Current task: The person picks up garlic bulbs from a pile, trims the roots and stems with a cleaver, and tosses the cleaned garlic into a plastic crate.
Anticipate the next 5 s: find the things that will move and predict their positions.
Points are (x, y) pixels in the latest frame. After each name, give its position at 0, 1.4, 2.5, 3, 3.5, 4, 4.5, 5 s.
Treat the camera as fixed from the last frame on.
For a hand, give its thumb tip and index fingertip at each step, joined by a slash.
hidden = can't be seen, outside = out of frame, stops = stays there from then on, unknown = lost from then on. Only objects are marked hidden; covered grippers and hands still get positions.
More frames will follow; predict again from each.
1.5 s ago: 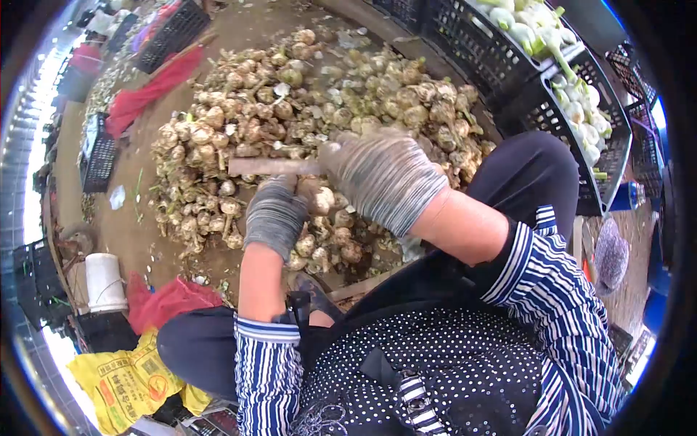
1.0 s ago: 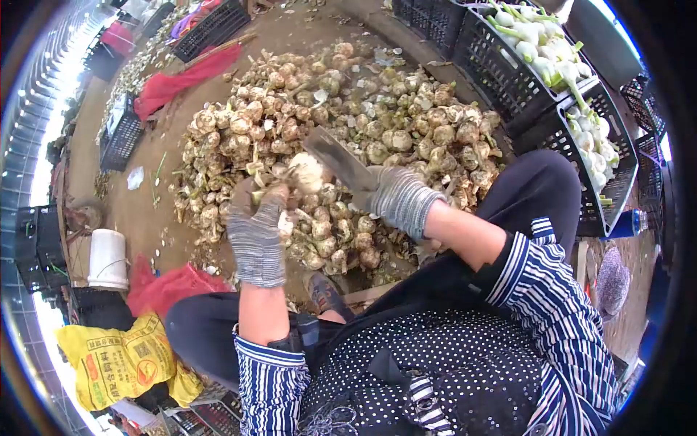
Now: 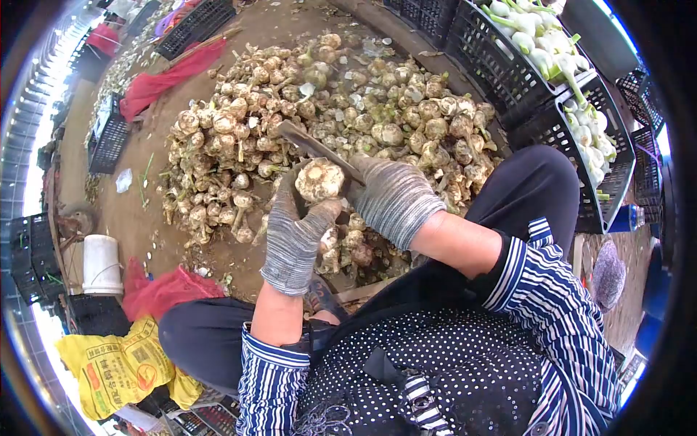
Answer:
cleaver with wooden handle: (321, 152) (456, 65) (422, 123) (560, 91) (559, 94) (528, 77) (499, 70) (486, 69)
garlic bulb with brown stem: (320, 181) (280, 187) (359, 177) (327, 153) (389, 91) hidden hidden hidden
garlic bulb with short green stem: hidden (284, 234) (363, 229) (337, 181) (394, 118) stops
left hand: (332, 202)/(309, 164) (259, 190)/(291, 175) (344, 193)/(360, 157) (318, 145)/(333, 147) (378, 95)/(382, 96) (344, 113)/(335, 94) (353, 115)/(350, 92) (337, 154)/(329, 144)
right hand: (354, 185)/(361, 180) (426, 89)/(426, 79) (400, 167)/(391, 165) (542, 119)/(531, 122) (539, 151)/(537, 135) (509, 128)/(513, 131) (477, 119)/(486, 124) (469, 124)/(476, 123)

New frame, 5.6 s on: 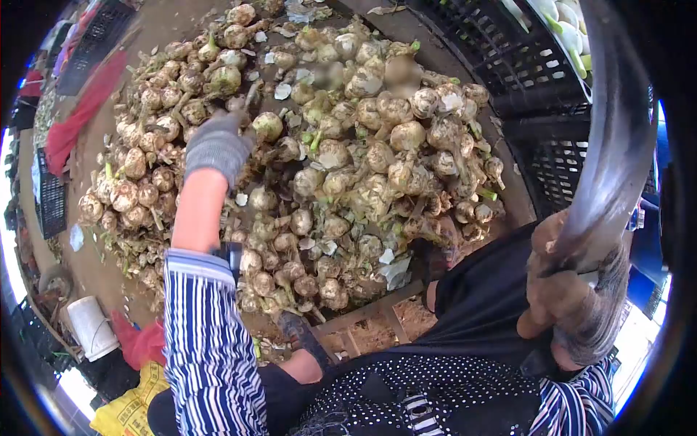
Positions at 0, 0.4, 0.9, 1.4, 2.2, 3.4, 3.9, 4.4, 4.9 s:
cleaver with wooden handle: (608, 158) (577, 113) (559, 104) (567, 124) (545, 93) outside (171, 376) (173, 332) (200, 357)
large garlic bulb with thick green stem: hidden hidden hidden hidden hidden outside outside (201, 396) (194, 418)
left hand: (257, 134)/(243, 125) (270, 118)/(240, 87) (287, 129)/(255, 107) (264, 187)/(249, 179) (261, 115)/(249, 88) outside/(208, 395) (179, 432)/(166, 391) (239, 418)/(193, 353) (199, 430)/(188, 362)
right hand: (542, 283)/(543, 231) (528, 244)/(530, 204) (502, 252)/(508, 213) (509, 270)/(516, 222) (498, 236)/(501, 205) outside (241, 390)/(241, 374) (234, 352)/(229, 336) (249, 372)/(243, 353)

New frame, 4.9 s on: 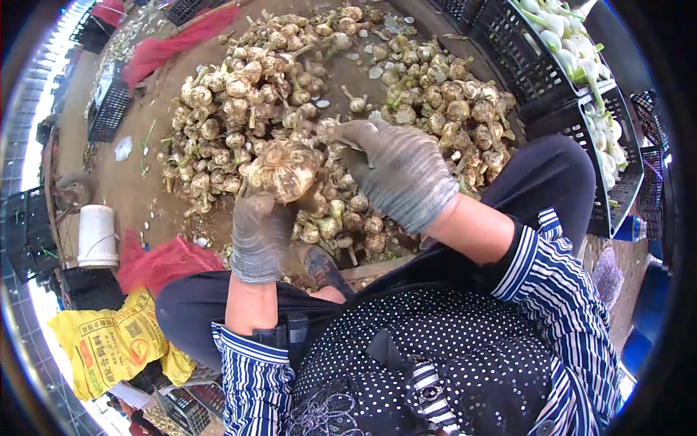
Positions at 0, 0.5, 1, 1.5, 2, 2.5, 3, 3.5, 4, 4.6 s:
cleaver with wooden handle: (316, 137) (300, 241) (395, 64) (603, 93) (598, 104) (543, 75) (404, 68) (351, 133) (354, 101) (313, 198)
large garlic bulb with thick green stem: (283, 171) (295, 189) (309, 254) (392, 138) (451, 61) (427, 66) (403, 72) (380, 79) stops
garlic bulb with pale stem: hidden hidden hidden hidden hidden hidden (345, 123) (254, 173) (347, 148) (327, 156)
left hand: (271, 194)/(291, 151) (313, 222)/(316, 182) (331, 277)/(342, 216) (395, 114)/(403, 134) (396, 93)/(380, 80) (360, 130)/(354, 114) (340, 93)/(346, 97) (253, 155)/(232, 148) (355, 182)/(346, 142) (349, 195)/(344, 147)
right hand: (352, 158)/(353, 144) (370, 204)/(348, 176) (430, 98)/(432, 84) (598, 72)/(594, 59) (591, 106)/(576, 96) (528, 87)/(523, 91) (443, 106)/(445, 98) (392, 159)/(390, 149) (383, 142)/(385, 135) (391, 177)/(382, 156)

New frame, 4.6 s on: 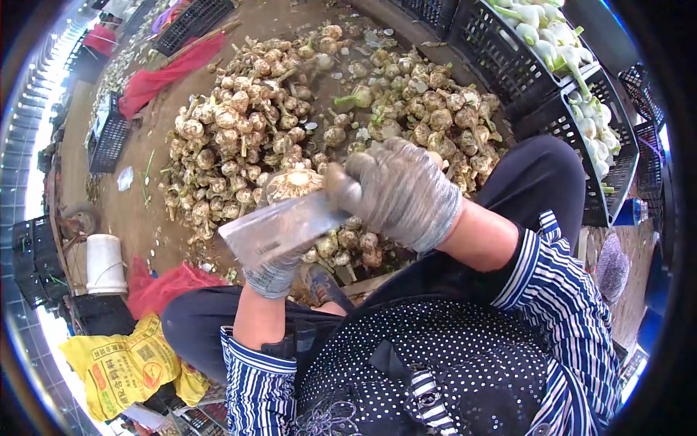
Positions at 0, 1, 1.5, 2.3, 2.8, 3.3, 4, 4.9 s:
cleaver with wooden handle: (285, 227) (526, 74) (513, 72) (464, 56) (406, 58) (301, 148) (298, 169) (298, 257)
garlic bulb with pale stem: (295, 187) (394, 53) hidden hidden hidden hidden hidden hidden
dirty garlic bulb: hidden hidden hidden hidden (312, 118) (216, 255) (285, 183) (295, 215)
left hand: (316, 222)/(313, 176) (355, 112)/(351, 106) (347, 134)/(337, 131) (335, 141)/(322, 127) (297, 105)/(308, 97) (208, 253)/(198, 212) (299, 198)/(278, 164) (325, 239)/(317, 204)
right hand: (355, 200)/(344, 182) (509, 96)/(502, 95) (491, 97)/(488, 102) (457, 89)/(457, 92) (423, 113)/(428, 110) (344, 171)/(347, 161) (357, 190)/(353, 171) (350, 213)/(335, 195)

